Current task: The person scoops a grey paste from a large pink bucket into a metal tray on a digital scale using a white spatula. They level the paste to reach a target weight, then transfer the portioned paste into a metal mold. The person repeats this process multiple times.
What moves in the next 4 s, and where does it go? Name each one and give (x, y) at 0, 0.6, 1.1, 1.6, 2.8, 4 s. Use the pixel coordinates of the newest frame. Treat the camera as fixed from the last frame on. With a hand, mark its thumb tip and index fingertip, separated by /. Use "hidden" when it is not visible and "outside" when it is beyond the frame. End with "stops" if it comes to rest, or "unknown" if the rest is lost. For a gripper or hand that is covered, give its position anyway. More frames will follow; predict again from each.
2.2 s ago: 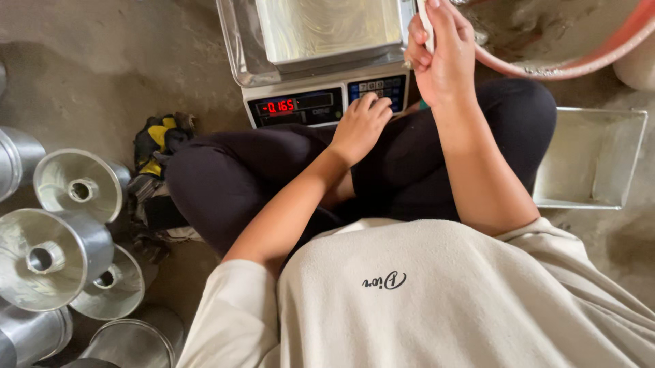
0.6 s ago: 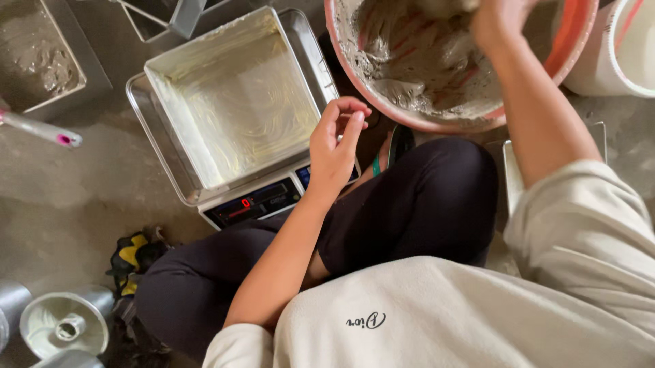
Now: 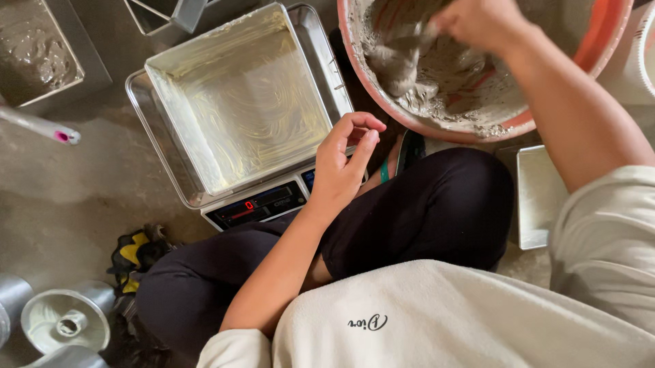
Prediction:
white plastic spatula: (430, 31) (489, 39) (472, 67) (426, 36) (388, 31) (439, 20)
left hand: (375, 134)/(379, 128) (379, 140)/(382, 133) (378, 143)/(381, 137) (381, 138)/(382, 131) (267, 135)/(274, 129) (341, 121)/(345, 119)
right hand: (458, 31)/(450, 30) (495, 41)/(485, 37) (485, 71)/(474, 66) (434, 49)/(426, 40) (394, 18)/(390, 19) (435, 7)/(429, 10)

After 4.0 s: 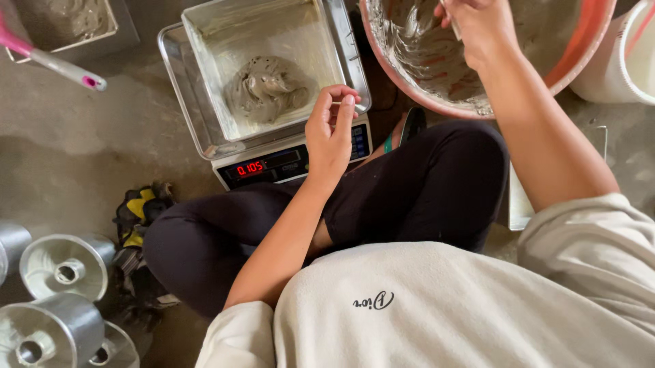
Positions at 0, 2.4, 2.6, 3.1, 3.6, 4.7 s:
white plastic spatula: (448, 10) outside (453, 32) (471, 31) (491, 36) (313, 46)
left hand: (352, 96)/(356, 96) (362, 88)/(366, 86) (359, 89)/(364, 87) (378, 88)/(381, 85) (385, 91)/(388, 89) (306, 109)/(310, 104)
right hand: outside outside (482, 18)/(466, 19) (486, 39)/(473, 38) (493, 41)/(484, 40) (354, 69)/(329, 46)

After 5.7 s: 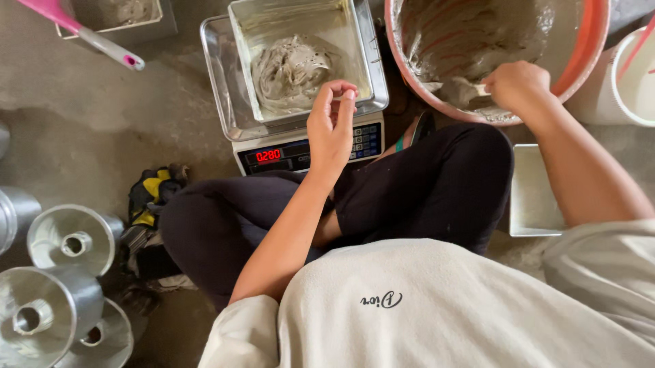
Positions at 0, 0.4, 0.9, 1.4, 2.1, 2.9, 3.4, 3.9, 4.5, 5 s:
white plastic spatula: (481, 90) (479, 101) (455, 91) (452, 16) (350, 41) (428, 91) (458, 110) (440, 54) (329, 67) (493, 90)
left hand: (351, 94)/(354, 92) (358, 97)/(360, 97) (364, 98)/(366, 96) (375, 102)/(377, 100) (357, 108)/(359, 104) (428, 106)/(428, 104) (411, 116)/(411, 112) (368, 112)/(368, 109) (333, 124)/(332, 119) (383, 106)/(383, 105)
right hand: (499, 82)/(492, 79) (493, 100)/(488, 98) (455, 93)/(452, 90) (457, 35)/(453, 10) (364, 55)/(350, 56) unknown

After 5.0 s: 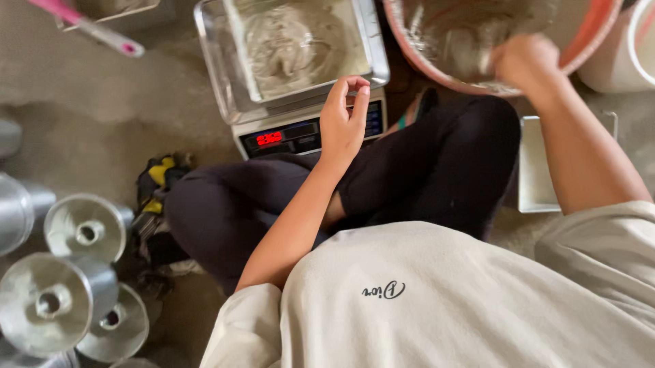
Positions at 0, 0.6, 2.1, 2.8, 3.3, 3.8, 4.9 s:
white plastic spatula: (487, 57) (479, 47) (314, 46) (322, 48) (475, 24) (531, 49) (318, 60)
left hand: (366, 87)/(367, 87) (414, 80)/(412, 77) (303, 104)/(305, 102) (319, 115)/(319, 112) (370, 86)/(370, 85) (408, 77)/(406, 77) (264, 98)/(267, 95)
right hand: (498, 47)/(492, 51) (494, 48)/(492, 46) (326, 57)/(312, 54) (333, 54)/(326, 55) (474, 9)/(471, 10) (545, 49)/(552, 52) (336, 65)/(328, 55)

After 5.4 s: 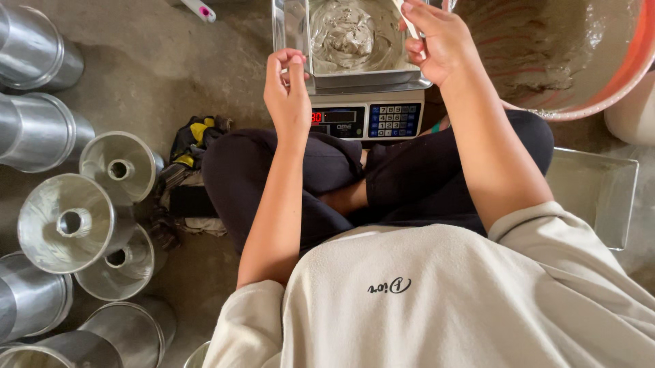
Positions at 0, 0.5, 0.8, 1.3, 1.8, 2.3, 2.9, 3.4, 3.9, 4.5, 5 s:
white plastic spatula: (403, 12) (393, 12) (377, 65) (374, 51) (422, 55) (427, 57) (379, 37) (401, 34) outside (369, 15) (363, 2)
left hand: (296, 58)/(301, 55) (297, 57)/(301, 55) (295, 70)/(299, 69) (299, 73)/(303, 71) (309, 68)/(312, 68) (348, 63)/(349, 60) (345, 61)/(346, 58) (330, 60)/(332, 57) (320, 59)/(324, 57) (314, 60)/(318, 59) (324, 54)/(328, 54)
right hand: (408, 7)/(401, 8) (399, 19)/(398, 5) (383, 63)/(382, 55) (375, 57)/(371, 45) (425, 55)/(423, 50) (431, 55)/(432, 53) (386, 43)/(382, 30) (405, 43)/(401, 26) (409, 1)/outside (377, 22)/(369, 7) (371, 5)/outside

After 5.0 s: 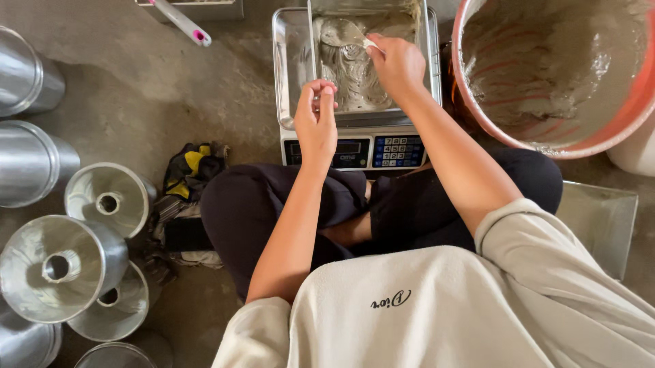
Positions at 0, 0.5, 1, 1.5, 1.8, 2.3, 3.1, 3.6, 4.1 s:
white plastic spatula: (364, 42) (360, 37) (382, 88) (373, 37) (389, 88) (400, 82) (415, 61) (427, 82) (421, 71)
left hand: (328, 89)/(332, 89) (314, 96)/(318, 95) (313, 95)/(317, 94) (314, 99)/(318, 97) (314, 99)/(317, 97) (317, 99)/(320, 97) (332, 99)/(334, 97) (336, 99)/(338, 98) (347, 103)/(348, 102)
right hand: (372, 45)/(372, 35) (364, 40)/(364, 28) (392, 89)/(384, 82) (381, 43)/(377, 36) (398, 87)/(389, 82) (409, 85)/(403, 81) (423, 65)/(416, 58) (435, 82)/(431, 73) (425, 73)/(425, 70)

